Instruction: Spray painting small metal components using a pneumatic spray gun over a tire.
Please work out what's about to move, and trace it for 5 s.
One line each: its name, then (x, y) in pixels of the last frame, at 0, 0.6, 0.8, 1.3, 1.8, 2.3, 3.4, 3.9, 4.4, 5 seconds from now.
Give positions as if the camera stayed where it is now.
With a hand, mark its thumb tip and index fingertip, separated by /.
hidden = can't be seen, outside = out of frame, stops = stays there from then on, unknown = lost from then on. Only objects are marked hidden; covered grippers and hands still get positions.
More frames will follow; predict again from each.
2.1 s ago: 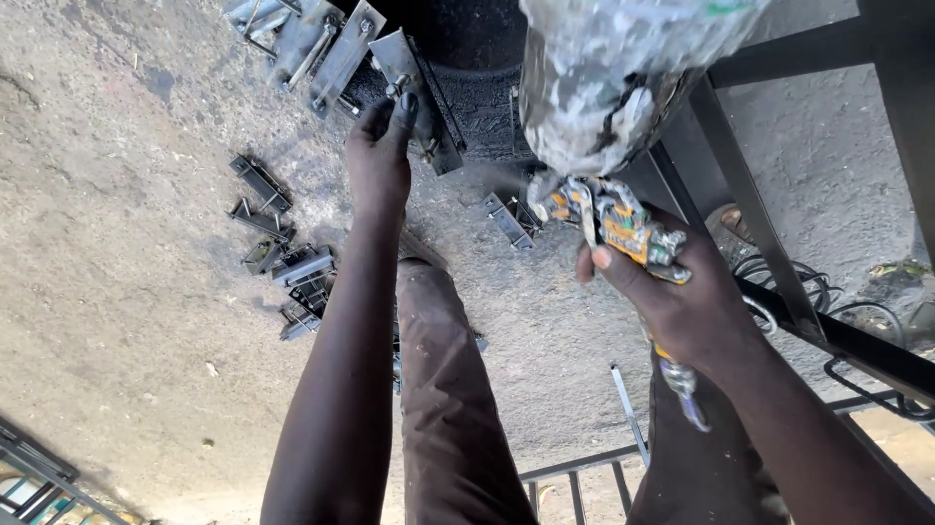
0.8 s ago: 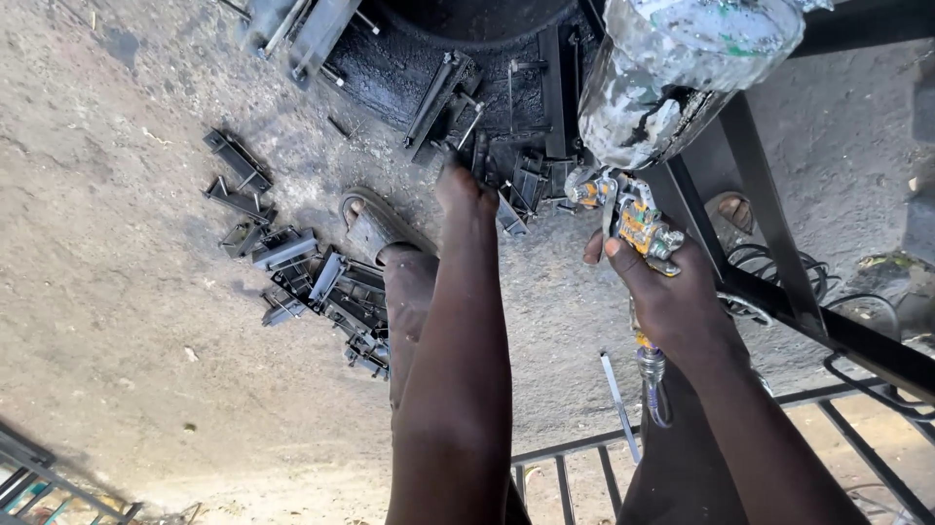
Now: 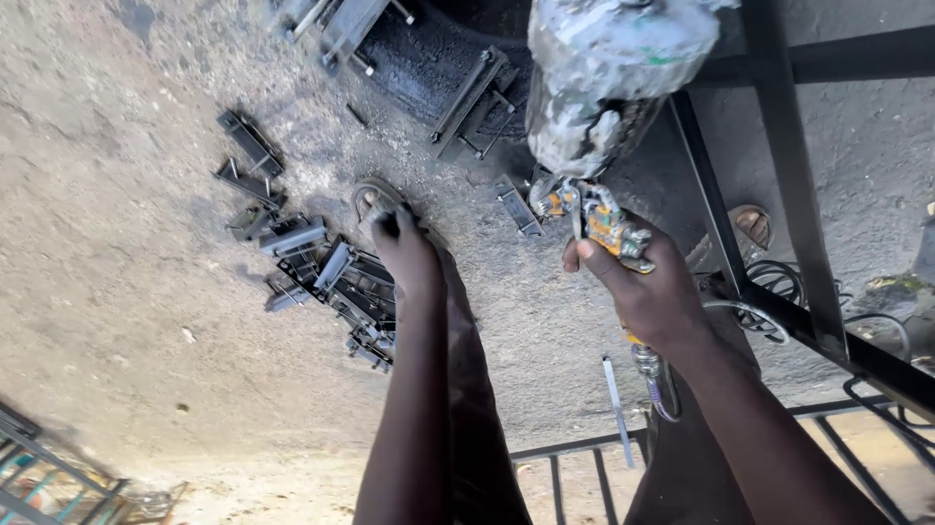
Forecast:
orange pneumatic spray gun with paint cup: (602, 222) (509, 108) (504, 122) (624, 142) (710, 188) (764, 129) (816, 208) (789, 184) (804, 211) (810, 237)
metal angle bracket with bolts: (473, 102) (473, 102) (473, 102) (473, 102) (461, 96) (501, 108) (531, 130) (546, 140) (535, 129) (537, 109)
left hand: (401, 210)/(401, 216) (411, 204)/(422, 201) (395, 200)/(408, 199) (506, 156)/(439, 131) (453, 105)/(444, 75) (460, 127)/(473, 98) (484, 132)/(519, 121) (499, 139)/(534, 130) (488, 139)/(516, 132) (485, 125)/(516, 107)
right hand: (577, 238)/(577, 247) (497, 137)/(503, 129) (492, 151)/(502, 140) (595, 165)/(605, 134) (679, 211)/(675, 199) (714, 167)/(694, 140) (769, 238)/(755, 174) (739, 215)/(740, 139) (751, 235)/(746, 182) (763, 260)/(751, 216)

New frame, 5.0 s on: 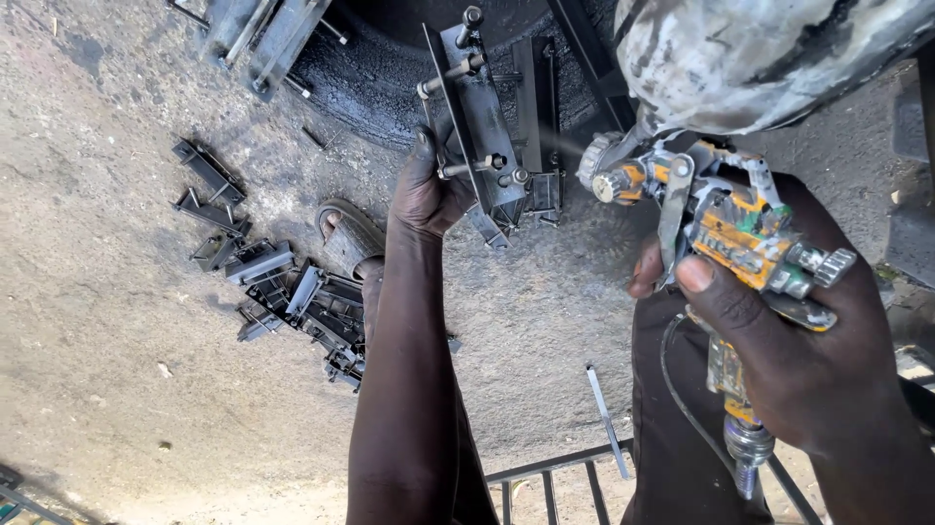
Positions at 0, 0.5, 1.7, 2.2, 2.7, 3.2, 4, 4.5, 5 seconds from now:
orange pneumatic spray gun with paint cup: (730, 233) (713, 265) (511, 189) (469, 244) (653, 175) (699, 325) (698, 326) (680, 224) (639, 286)
metal angle bracket with bolts: (475, 117) (462, 87) (417, 155) (367, 150) (244, 232) (297, 221) stops
metal angle bracket with bolts: (536, 102) (536, 102) (536, 102) (536, 102) (536, 102) (536, 102) (540, 99) (492, 137) (448, 169)
left hand: (428, 136)/(460, 116) (420, 118)/(446, 83) (393, 173)/(379, 152) (326, 169)/(311, 161) (247, 262)/(198, 254) (542, 136)/(478, 117) (532, 116)/(481, 79) (487, 157)/(442, 107) (452, 180)/(391, 153)
right hand: (685, 260)/(673, 214) (677, 292)/(667, 231) (490, 224)/(486, 209) (456, 281)/(456, 247) (618, 196)/(641, 161) (668, 343)/(679, 330) (676, 344)/(676, 315) (648, 243)/(667, 200) (619, 308)/(616, 269)

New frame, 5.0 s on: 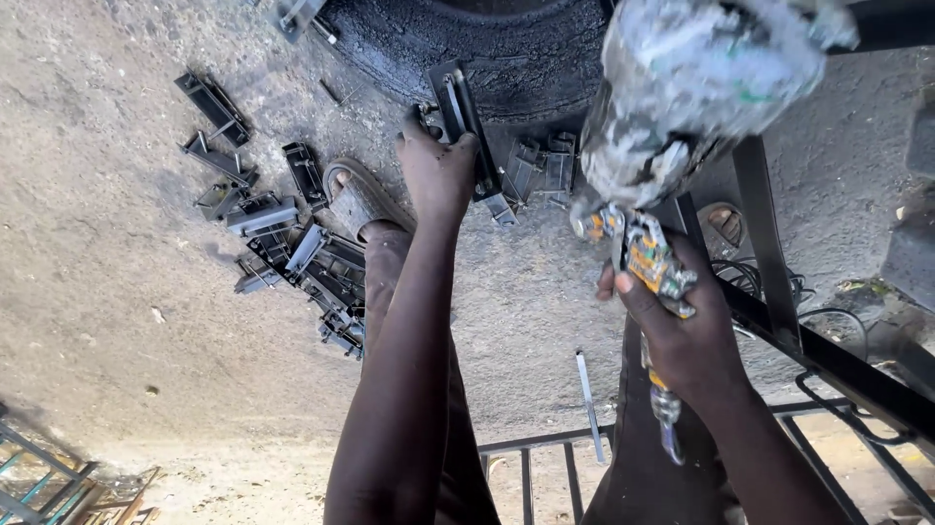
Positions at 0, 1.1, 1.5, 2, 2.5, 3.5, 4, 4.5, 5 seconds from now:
orange pneumatic spray gun with paint cup: (643, 255) (649, 208) (665, 196) (649, 242) (641, 257) (673, 215) (653, 255) (657, 237) (645, 284)
metal angle bracket with bolts: (465, 128) (460, 143) (469, 142) (478, 164) (454, 187) (427, 134) (444, 164) (436, 158) (416, 150)
left hand: (467, 142)/(408, 110) (450, 163)/(445, 123) (460, 163)/(458, 127) (466, 174)/(467, 136) (458, 190)/(443, 167) (418, 153)/(417, 102) (439, 171)/(453, 136) (440, 170)/(449, 133) (420, 158)/(427, 126)
right hand: (621, 275)/(622, 238) (620, 233)/(609, 218) (628, 231)/(618, 206) (630, 271)/(617, 234) (623, 281)/(616, 240) (654, 244)/(633, 209) (646, 290)/(635, 220) (639, 265)/(619, 221) (627, 307)/(610, 297)

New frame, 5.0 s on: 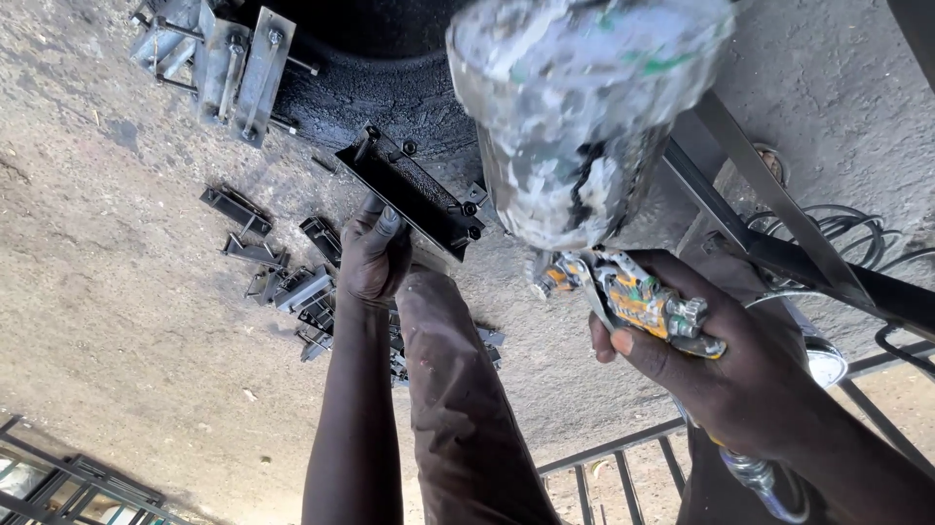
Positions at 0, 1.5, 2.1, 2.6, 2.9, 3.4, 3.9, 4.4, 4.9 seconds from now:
orange pneumatic spray gun with paint cup: (631, 296) (477, 247) (441, 225) (447, 138) (496, 177) (614, 203) (639, 211) (650, 203) (613, 182)
metal angle bracket with bolts: (411, 194) (417, 172) (403, 166) (292, 286) stops
metal angle bracket with bolts: (262, 76) (262, 76) (262, 76) (262, 76) (292, 63) (335, 62) (417, 154) (439, 154) (438, 140)
left hand: (399, 212)/(400, 178) (365, 213)/(333, 195) (343, 214)/(315, 214) (279, 235)/(243, 212) (314, 83)/(266, 67) (370, 104)/(332, 100) (459, 182)/(420, 183) (463, 157)/(425, 167) (448, 128)/(407, 138)
right hand: (616, 327)/(600, 317) (458, 285)/(445, 211) (432, 270)/(418, 214) (437, 182)/(413, 114) (477, 212)/(471, 159) (582, 230)/(581, 198) (611, 241)/(608, 212) (620, 237)/(607, 220) (589, 218)/(582, 177)

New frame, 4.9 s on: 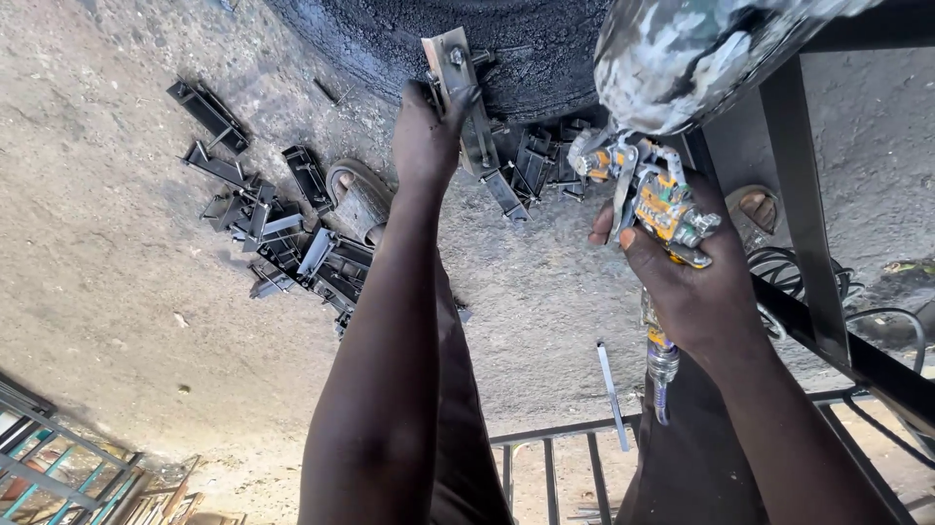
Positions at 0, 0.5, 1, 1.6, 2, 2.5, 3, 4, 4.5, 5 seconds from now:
orange pneumatic spray gun with paint cup: (657, 201) (668, 200) (661, 260) (691, 245) (678, 192) (677, 260) (673, 241) (660, 210) (619, 232) (641, 270)
metal angle bracket with bolts: (462, 102) (468, 112) (444, 106) (458, 111) (475, 133) (450, 104) (462, 89) (445, 94) (446, 110) (452, 119)
left hand: (475, 91)/(424, 89) (453, 102)/(456, 101) (424, 103)/(427, 101) (438, 108)/(438, 101) (462, 127)/(460, 125) (429, 103)/(444, 108) (441, 119)/(455, 136) (420, 97)/(421, 75) (420, 105)/(426, 87) (421, 118)/(429, 100)
right hand: (623, 231)/(626, 187) (620, 219)/(629, 182) (628, 280)/(630, 237) (655, 267)/(645, 247) (631, 215)/(619, 215) (649, 281)/(647, 253) (638, 264)/(639, 223) (621, 227)/(616, 211) (584, 251)/(592, 211) (614, 288)/(614, 259)

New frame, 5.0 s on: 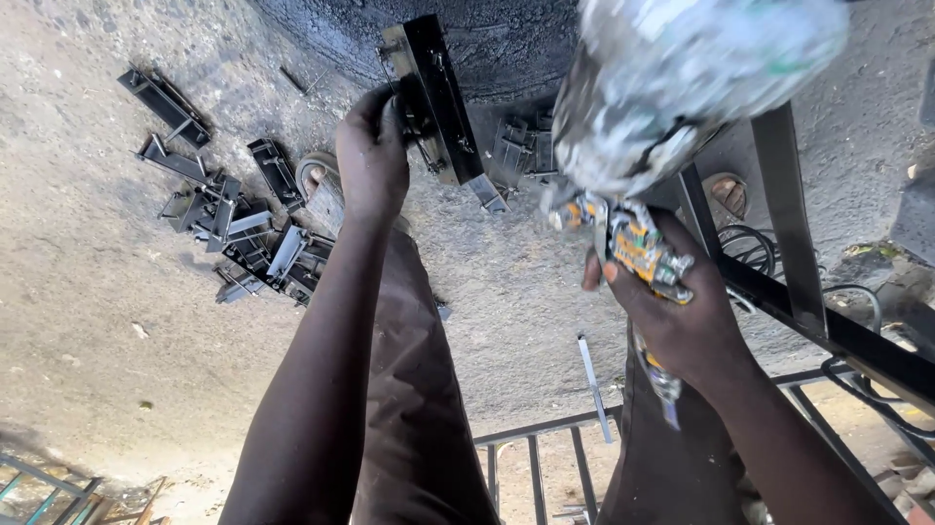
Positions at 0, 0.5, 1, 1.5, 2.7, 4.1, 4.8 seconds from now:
orange pneumatic spray gun with paint cup: (633, 245) (670, 189) (642, 253) (671, 180) (644, 119) (327, 122) (287, 59)
metal angle bracket with bolts: (432, 99) (440, 99) (403, 74) (462, 47) (473, 38) stops
left hand: (399, 100)/(407, 82) (409, 96)/(404, 79) (400, 76)/(388, 61) (493, 99)/(498, 67) (432, 32)/(412, 10) (263, 170)/(267, 157) (189, 174)/(204, 161)
right hand: (605, 265)/(605, 236) (626, 212)/(622, 163) (614, 274)/(608, 243) (631, 204)/(636, 170) (602, 147)/(611, 111) (296, 150)/(312, 136) (261, 96)/(295, 79)

